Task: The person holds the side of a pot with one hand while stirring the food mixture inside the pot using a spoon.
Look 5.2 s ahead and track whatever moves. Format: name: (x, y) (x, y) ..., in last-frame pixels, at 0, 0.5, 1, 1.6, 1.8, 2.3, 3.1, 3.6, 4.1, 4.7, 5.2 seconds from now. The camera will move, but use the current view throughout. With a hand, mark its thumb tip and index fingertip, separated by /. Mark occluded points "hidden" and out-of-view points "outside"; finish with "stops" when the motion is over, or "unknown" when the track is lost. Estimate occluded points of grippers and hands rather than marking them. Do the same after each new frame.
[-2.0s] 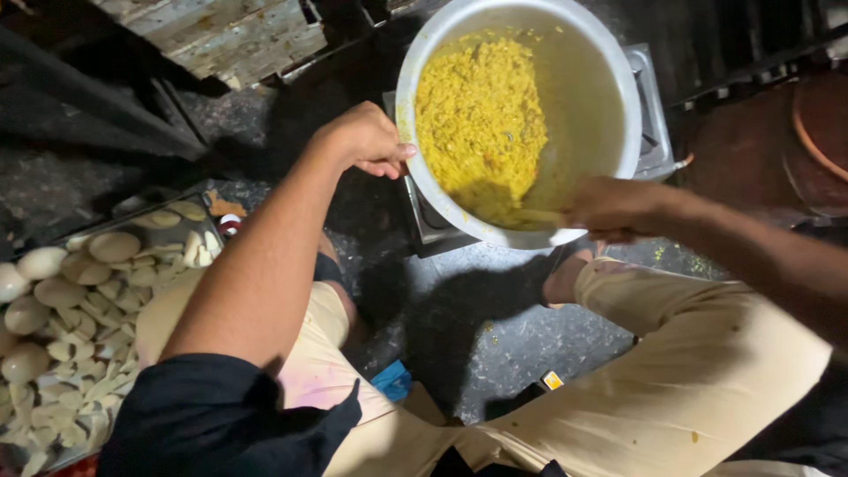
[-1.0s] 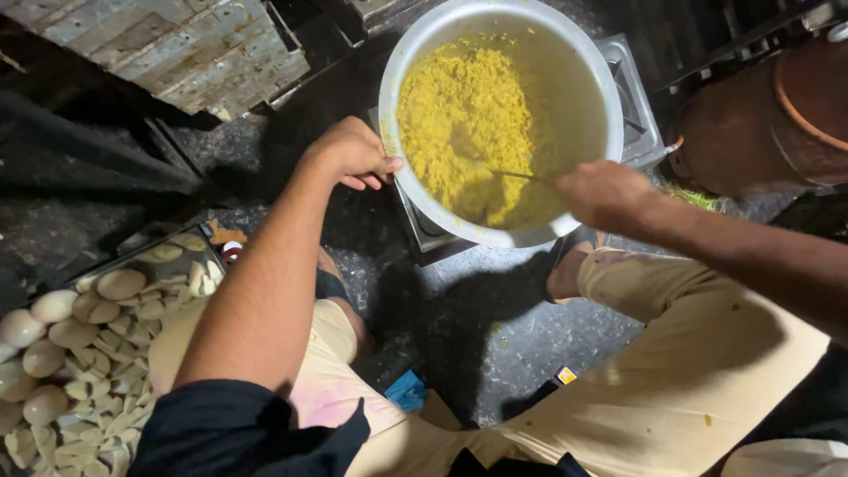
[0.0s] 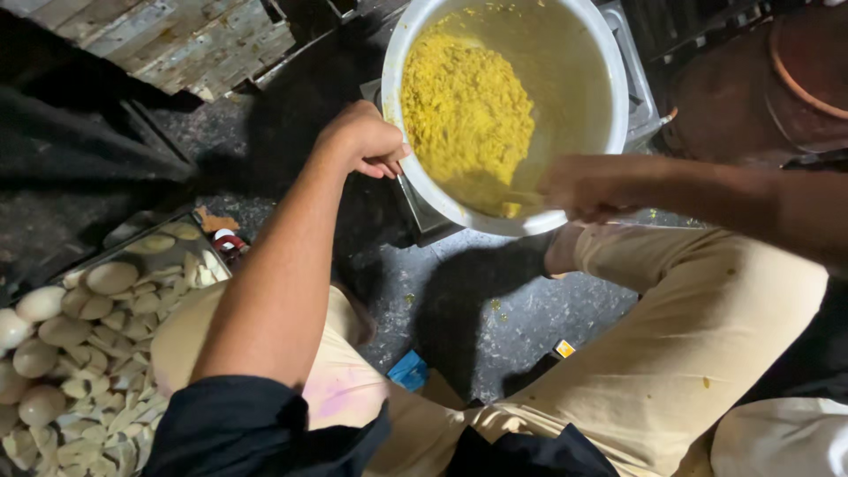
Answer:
long metal spoon: (527, 200) (536, 71) (494, 144) (482, 153) (509, 77) (474, 95) (550, 99) (466, 140) (488, 175) (482, 135) (477, 143)
left hand: (404, 150)/(400, 156) (406, 152)/(403, 159) (410, 156)/(404, 155) (399, 154)/(401, 152) (399, 150)/(402, 152) (403, 146)/(393, 155) (414, 134)/(397, 143) (408, 130)/(395, 126) (407, 136)/(396, 110) (411, 137)/(393, 106) (413, 138)/(400, 114)
right hand: (559, 204)/(570, 214) (568, 117)/(566, 109) (519, 180)/(514, 150) (518, 174)/(510, 160) (535, 106)/(534, 89) (510, 104)/(512, 95) (590, 127)/(591, 119) (486, 142)/(499, 163) (514, 191)/(512, 183) (522, 159)/(519, 154) (518, 162)/(514, 156)

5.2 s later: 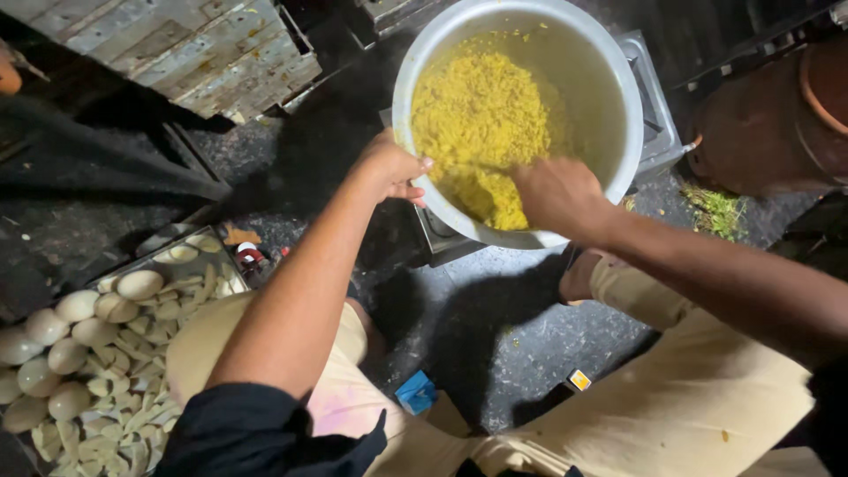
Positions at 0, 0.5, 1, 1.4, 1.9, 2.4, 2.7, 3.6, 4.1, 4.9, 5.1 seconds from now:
long metal spoon: (493, 170) (510, 188) (539, 181) (520, 183) (534, 122) (549, 124) (547, 124) (516, 59) (529, 48) (514, 146) (479, 83)
left hand: (431, 164)/(420, 142) (430, 168)/(408, 135) (428, 165)/(408, 136) (425, 143)/(372, 131) (413, 107)/(373, 118) (408, 115)/(373, 116) (412, 120)/(378, 118) (393, 121)/(372, 104) (393, 124)/(369, 112) (373, 132)/(370, 118) (381, 127)/(378, 114)
right hand: (532, 188)/(529, 182) (530, 210)/(528, 198) (562, 200)/(568, 203) (537, 195)/(549, 207) (595, 160)/(580, 143) (601, 154)/(589, 138) (590, 151)/(578, 142) (549, 62)/(552, 33) (585, 96)/(579, 89) (569, 134)/(544, 125) (561, 63)/(511, 57)

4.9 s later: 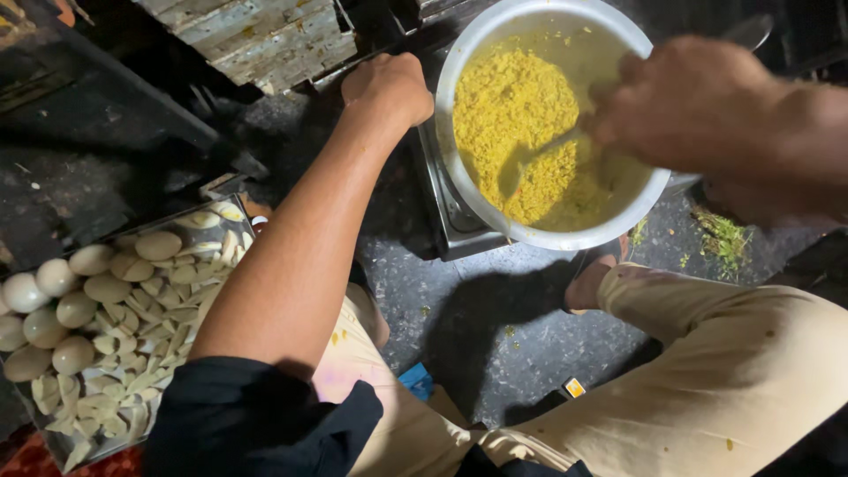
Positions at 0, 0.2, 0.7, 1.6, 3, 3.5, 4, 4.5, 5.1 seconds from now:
long metal spoon: (563, 139) (537, 66) (521, 33) (598, 162) (584, 174) (577, 139) (549, 207) (572, 107) (605, 101)
left hand: (409, 105)/(406, 91) (418, 102)/(416, 87) (446, 104)/(412, 79) (440, 117)/(418, 89) (437, 122)/(425, 101) (430, 121)/(425, 104) (434, 122)/(438, 113) (440, 119)/(434, 105) (435, 128)/(436, 105)
right hand: (628, 134)/(600, 121) (632, 55)/(578, 42) (573, 9)/outside (640, 176)/(638, 174) (606, 193)/(606, 191) (605, 177)/(613, 172) (569, 229)/(571, 219) (591, 144)/(603, 121) (635, 132)/(651, 145)

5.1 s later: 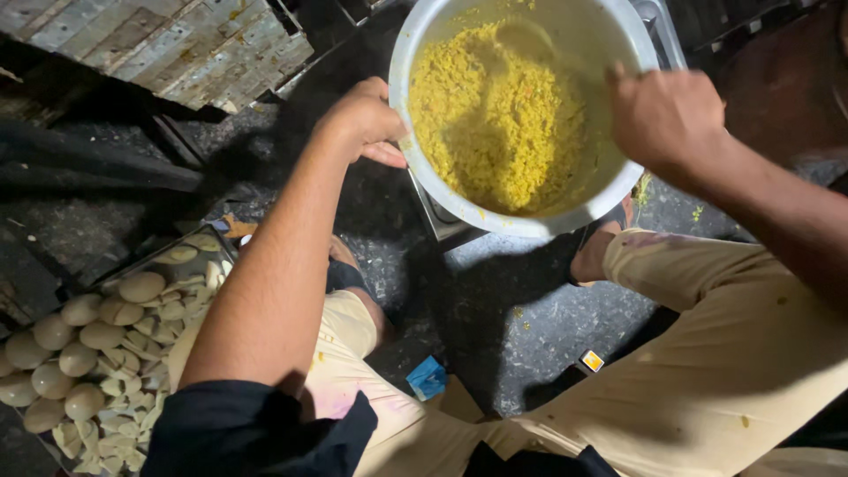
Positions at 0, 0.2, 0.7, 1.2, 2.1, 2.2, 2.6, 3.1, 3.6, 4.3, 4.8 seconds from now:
long metal spoon: (583, 69) (505, 78) (552, 103) (533, 164) (582, 51) (595, 67) (557, 191) (562, 82) (514, 124) (527, 119) (551, 160)
left hand: (406, 132)/(404, 106) (412, 125)/(398, 98) (416, 126)/(390, 92) (419, 128)/(413, 112) (419, 128)/(415, 118) (416, 130)/(407, 107) (415, 126)/(404, 100) (412, 130)/(403, 99) (417, 130)/(411, 114) (419, 132)/(411, 112) (420, 131)/(398, 120)
right hand: (619, 99)/(641, 108) (535, 100)/(539, 77) (606, 135)/(626, 126) (569, 183)/(560, 156) (608, 95)/(603, 66) (593, 109)/(590, 86) (573, 201)/(580, 199) (590, 96)/(606, 112) (551, 144)/(541, 132) (564, 147)/(559, 139) (579, 186)/(589, 197)

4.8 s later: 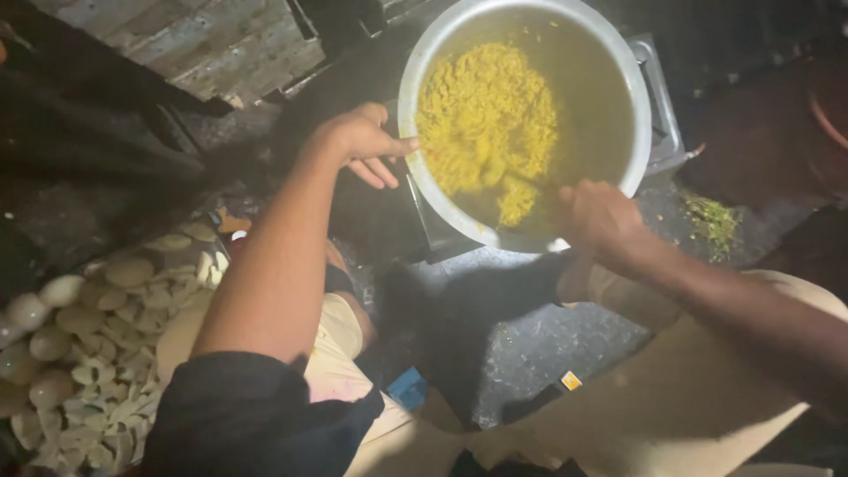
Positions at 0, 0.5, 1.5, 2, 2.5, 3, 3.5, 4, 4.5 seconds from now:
long metal spoon: (537, 183) (590, 107) (575, 134) (513, 214) (530, 157) (553, 132) (577, 90) (538, 176) (577, 144)
left hand: (417, 144)/(396, 133) (416, 141)/(403, 141) (418, 148)/(401, 152) (408, 143)/(391, 152) (401, 140)/(380, 145) (401, 136)/(388, 138) (404, 136)/(389, 134) (405, 135)/(387, 140) (415, 133)/(393, 146)
right hand: (561, 209)/(571, 220) (622, 129)/(622, 134) (612, 161)/(573, 122) (524, 215)/(531, 226) (543, 164)/(547, 171) (573, 152)/(577, 131) (612, 125)/(607, 115) (588, 197)/(597, 198) (609, 180)/(615, 168)

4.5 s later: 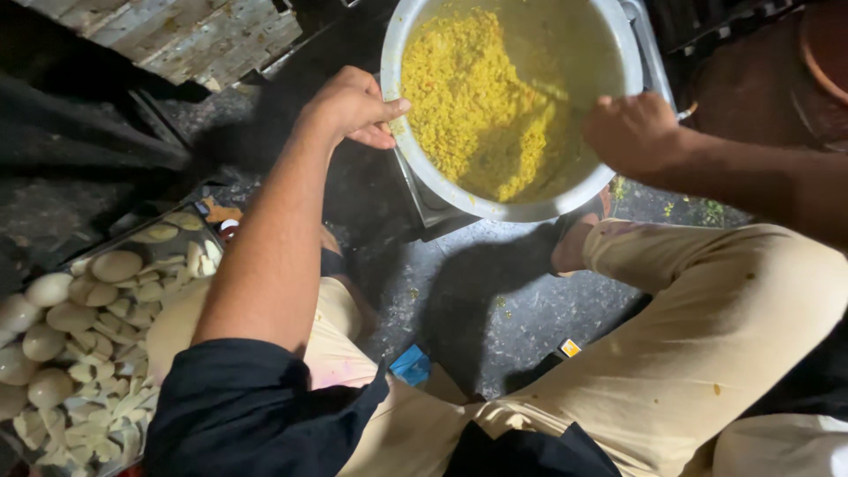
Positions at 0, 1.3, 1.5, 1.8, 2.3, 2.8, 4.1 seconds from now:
long metal spoon: (572, 106) (510, 85) (556, 101) (489, 138) (538, 140) (581, 86) (558, 80)
left hand: (405, 104)/(383, 119) (410, 106)/(388, 119) (411, 105)/(391, 118) (393, 114)/(386, 114) (375, 88)/(370, 96) (400, 65)/(366, 70) (384, 71)/(356, 59)
right hand: (607, 141)/(613, 128) (554, 107)/(559, 107) (578, 122)/(588, 127) (525, 159)/(526, 159) (570, 144)/(581, 142) (608, 115)/(605, 89) (588, 99)/(598, 74)

